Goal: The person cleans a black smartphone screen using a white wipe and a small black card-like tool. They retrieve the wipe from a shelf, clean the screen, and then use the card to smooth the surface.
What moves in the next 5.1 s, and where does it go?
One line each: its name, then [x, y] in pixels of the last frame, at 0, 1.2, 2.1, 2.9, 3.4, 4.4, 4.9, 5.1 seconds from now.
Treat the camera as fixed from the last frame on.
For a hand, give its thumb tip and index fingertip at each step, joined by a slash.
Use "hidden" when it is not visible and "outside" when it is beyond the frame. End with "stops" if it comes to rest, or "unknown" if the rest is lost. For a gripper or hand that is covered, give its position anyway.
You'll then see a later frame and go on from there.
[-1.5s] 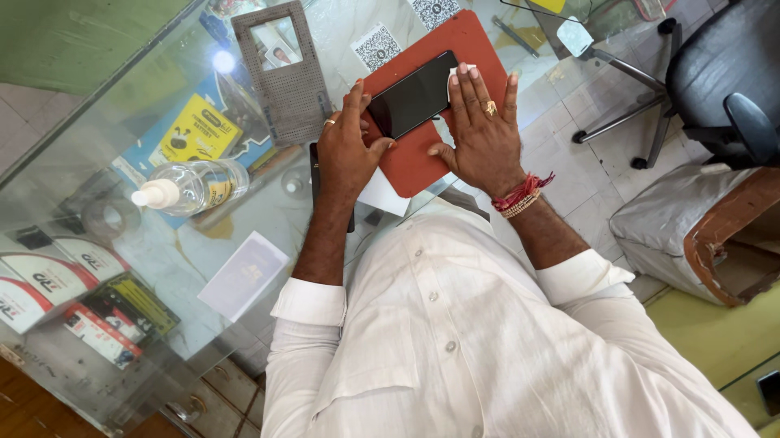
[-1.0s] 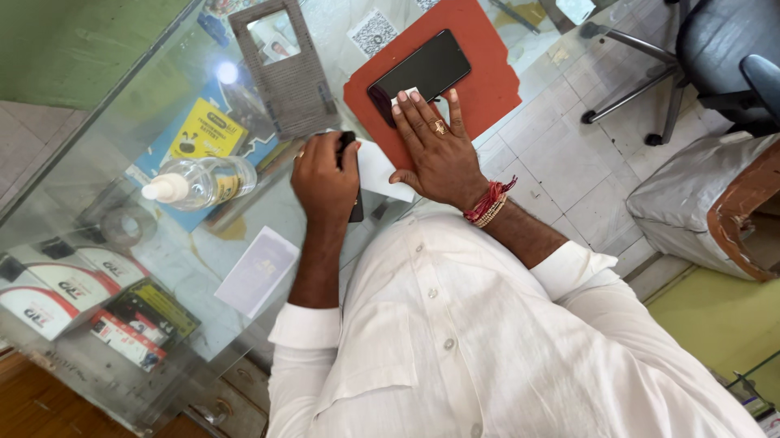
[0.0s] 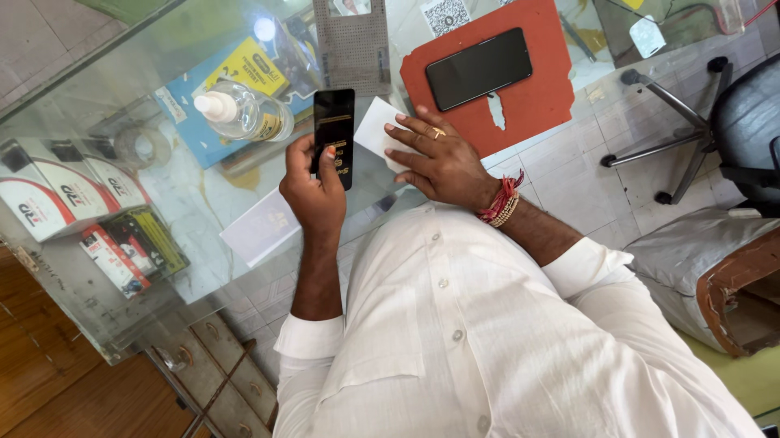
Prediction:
small white wipe: [396, 151] [362, 140] stops
black backing card with gold lettering: [333, 136] [551, 58] [538, 61] [436, 113] [559, 50] [559, 40] [549, 49] [525, 61]
left hand: [331, 149]/[320, 139] [435, 134]/[416, 89] [434, 115]/[407, 53] [404, 88]/[411, 98] [427, 117]/[408, 98] [438, 126]/[408, 62] [437, 124]/[409, 61] [430, 116]/[405, 61]
right hand: [396, 183]/[391, 153] [555, 43]/[555, 40] [538, 46]/[544, 45] [438, 100]/[436, 96] [562, 34]/[563, 32] [556, 25]/[557, 23] [551, 35]/[555, 35] [525, 46]/[530, 45]

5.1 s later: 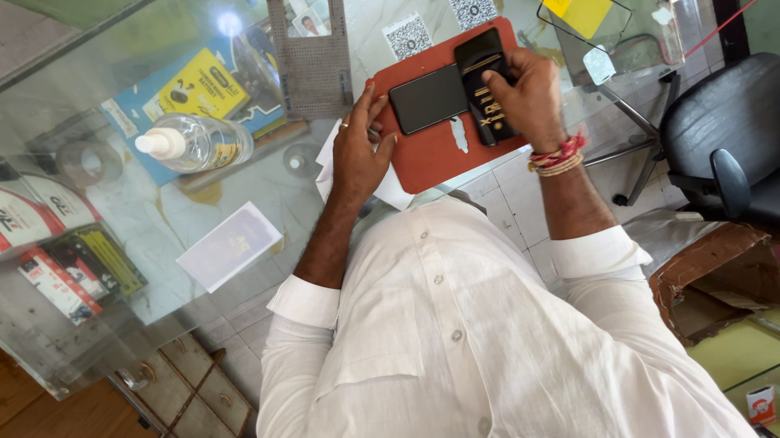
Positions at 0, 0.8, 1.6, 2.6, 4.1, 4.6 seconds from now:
black backing card with gold lettering: [486, 88] [499, 74] [511, 76] [392, 193] [277, 206] [296, 204]
clear glass screen protector: hidden hidden hidden hidden [200, 272] [306, 208]
left hand: [395, 138]/[369, 84] [395, 143]/[369, 92] [404, 139]/[372, 82] [370, 206]/[373, 148] [257, 265]/[203, 241] [323, 215]/[261, 184]
right hand: [486, 72]/[492, 72] [497, 58]/[500, 53] [510, 61]/[514, 61] [376, 182]/[380, 167] [320, 179]/[323, 188] [384, 145]/[383, 148]

